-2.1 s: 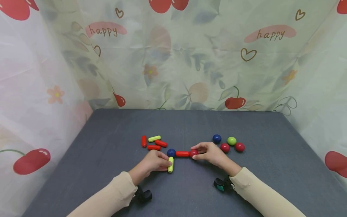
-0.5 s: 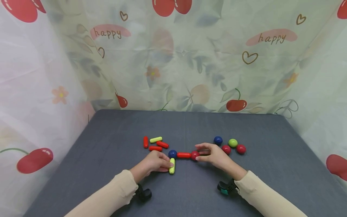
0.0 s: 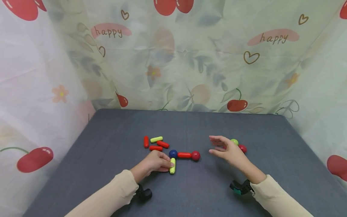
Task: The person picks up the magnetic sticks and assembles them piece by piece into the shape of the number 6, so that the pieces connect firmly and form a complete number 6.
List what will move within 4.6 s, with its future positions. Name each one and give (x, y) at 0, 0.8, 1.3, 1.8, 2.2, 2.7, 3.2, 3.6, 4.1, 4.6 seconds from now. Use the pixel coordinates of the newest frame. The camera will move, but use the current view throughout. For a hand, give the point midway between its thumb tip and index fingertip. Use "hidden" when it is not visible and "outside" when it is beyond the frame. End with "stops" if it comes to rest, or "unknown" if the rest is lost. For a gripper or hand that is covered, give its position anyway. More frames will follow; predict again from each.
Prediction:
red ball: (227, 149) (227, 149) (225, 153) (223, 155) (221, 154) (206, 156) (191, 165) (180, 175) (176, 178) (174, 178)
right hand: (208, 143) (221, 143) (220, 149) (218, 152) (216, 151) (202, 152) (187, 162) (178, 171) (175, 174) (174, 174)

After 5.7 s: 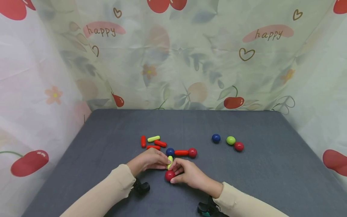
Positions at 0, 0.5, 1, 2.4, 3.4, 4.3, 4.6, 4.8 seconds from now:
left hand: (171, 159) (171, 159) (171, 159) (171, 159) (160, 148) (144, 138) stops

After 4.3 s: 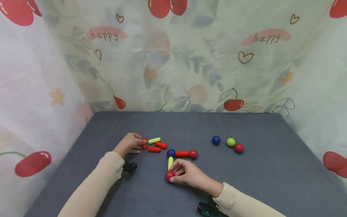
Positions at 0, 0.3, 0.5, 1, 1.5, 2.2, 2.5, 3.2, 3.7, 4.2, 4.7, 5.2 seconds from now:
red ball: (170, 176) (170, 176) (170, 176) (170, 176) (170, 176) (170, 176) (170, 176) (170, 174) (171, 170) (171, 166) stops
red magnetic stick: (144, 143) (145, 143) (144, 143) (141, 141) (155, 158) (166, 196) (168, 192) (168, 189) (169, 184) (169, 180) stops
yellow-green magnetic stick: (170, 163) (170, 163) (170, 163) (170, 163) (170, 163) (170, 163) (170, 163) (171, 161) (171, 158) (171, 155) stops
blue ball: (171, 153) (171, 153) (171, 153) (171, 153) (171, 153) (171, 153) (171, 153) (171, 152) (171, 149) (171, 146) stops
red magnetic stick: (182, 154) (182, 154) (182, 154) (182, 154) (182, 154) (182, 154) (182, 154) (183, 152) (182, 150) (182, 147) stops
red ball: (194, 154) (194, 154) (194, 154) (194, 154) (194, 154) (194, 154) (194, 154) (193, 153) (193, 150) (193, 147) stops
left hand: (145, 139) (146, 140) (146, 140) (143, 138) (157, 152) (169, 189) (170, 186) (170, 182) (170, 178) (170, 174) stops
right hand: (170, 172) (171, 171) (171, 172) (171, 172) (171, 172) (171, 171) (171, 171) (171, 170) (171, 167) (171, 163) stops

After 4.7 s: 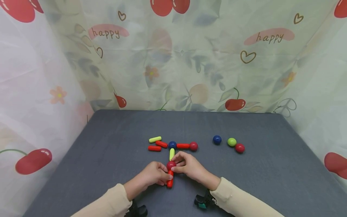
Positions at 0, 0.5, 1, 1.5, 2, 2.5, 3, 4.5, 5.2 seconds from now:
red ball: (240, 148) (240, 148) (240, 148) (240, 148) (240, 148) (240, 148) (236, 145) (173, 192) (170, 192)
right hand: (172, 162) (172, 162) (195, 147) (231, 130) (235, 141) (235, 146) (230, 142) (171, 188) (169, 188)

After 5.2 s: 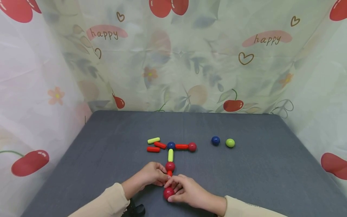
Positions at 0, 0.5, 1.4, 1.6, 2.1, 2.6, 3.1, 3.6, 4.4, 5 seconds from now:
red magnetic stick: (153, 149) (153, 149) (153, 149) (153, 149) (153, 149) (153, 149) (155, 149) (155, 149) (175, 149) (190, 156)
left hand: (169, 173) (169, 173) (169, 174) (169, 174) (165, 163) (153, 144) (154, 147) (155, 149) (175, 149) (189, 156)

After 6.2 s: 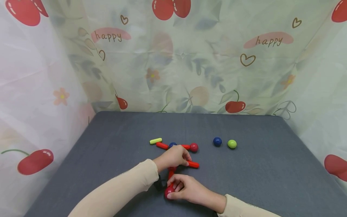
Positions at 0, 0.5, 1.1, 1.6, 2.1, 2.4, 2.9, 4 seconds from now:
left hand: (189, 162) (189, 162) (189, 161) (179, 153) (173, 161) stops

